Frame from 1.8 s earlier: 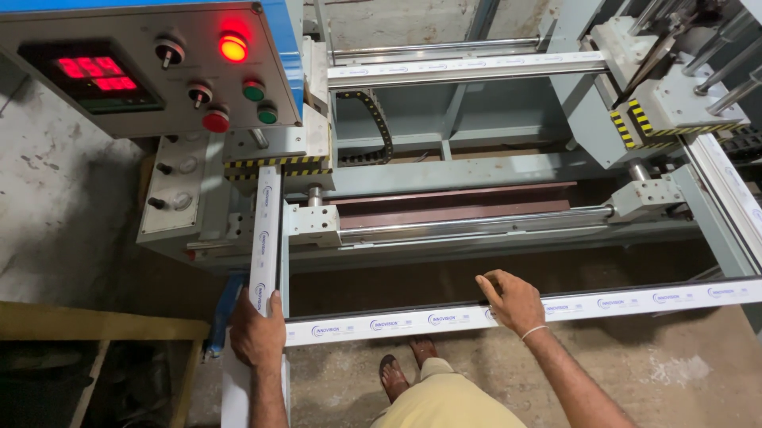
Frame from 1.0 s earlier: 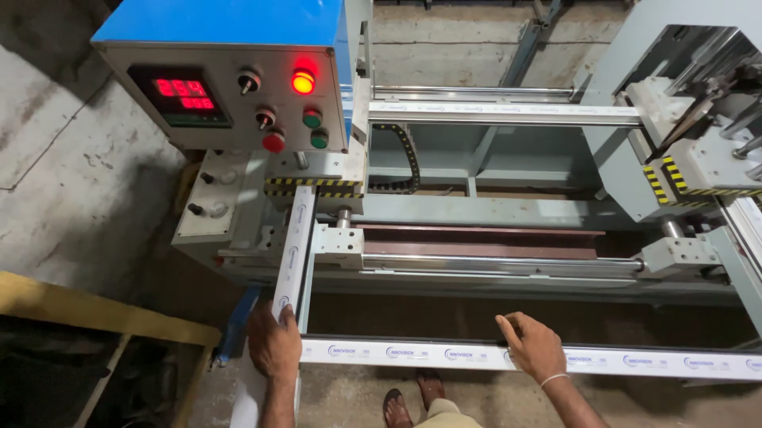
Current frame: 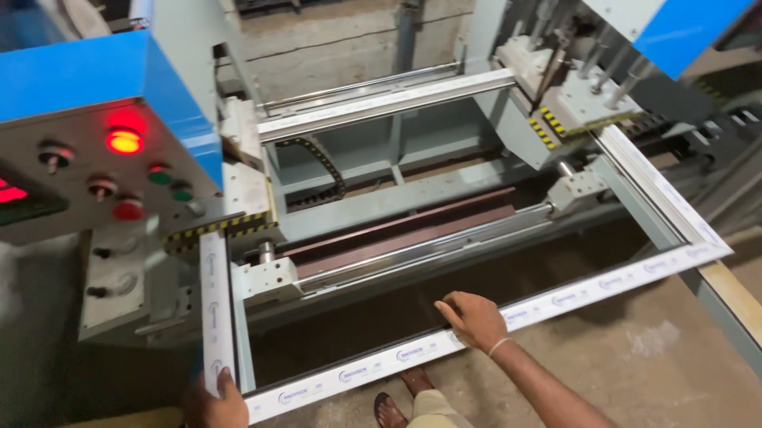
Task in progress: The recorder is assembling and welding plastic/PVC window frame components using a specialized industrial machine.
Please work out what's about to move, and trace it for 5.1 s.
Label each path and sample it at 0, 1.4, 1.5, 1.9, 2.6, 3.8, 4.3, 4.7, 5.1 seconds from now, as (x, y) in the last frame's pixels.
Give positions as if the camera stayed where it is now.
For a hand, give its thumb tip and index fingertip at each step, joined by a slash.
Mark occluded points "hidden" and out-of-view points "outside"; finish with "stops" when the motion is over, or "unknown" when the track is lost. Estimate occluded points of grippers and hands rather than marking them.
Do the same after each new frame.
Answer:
left hand: (227, 373)/(206, 372) (430, 354)/(408, 332) (456, 355)/(430, 327) (478, 355)/(454, 326) (444, 330)/(419, 332) (410, 328)/(392, 327) stops
right hand: (440, 305)/(448, 305) (442, 307)/(453, 309) (442, 309)/(453, 310) (466, 327)/(472, 319) (551, 279)/(554, 277) (550, 267)/(554, 268) (550, 265)/(553, 266) (548, 262)/(552, 263) (545, 259)/(550, 259)

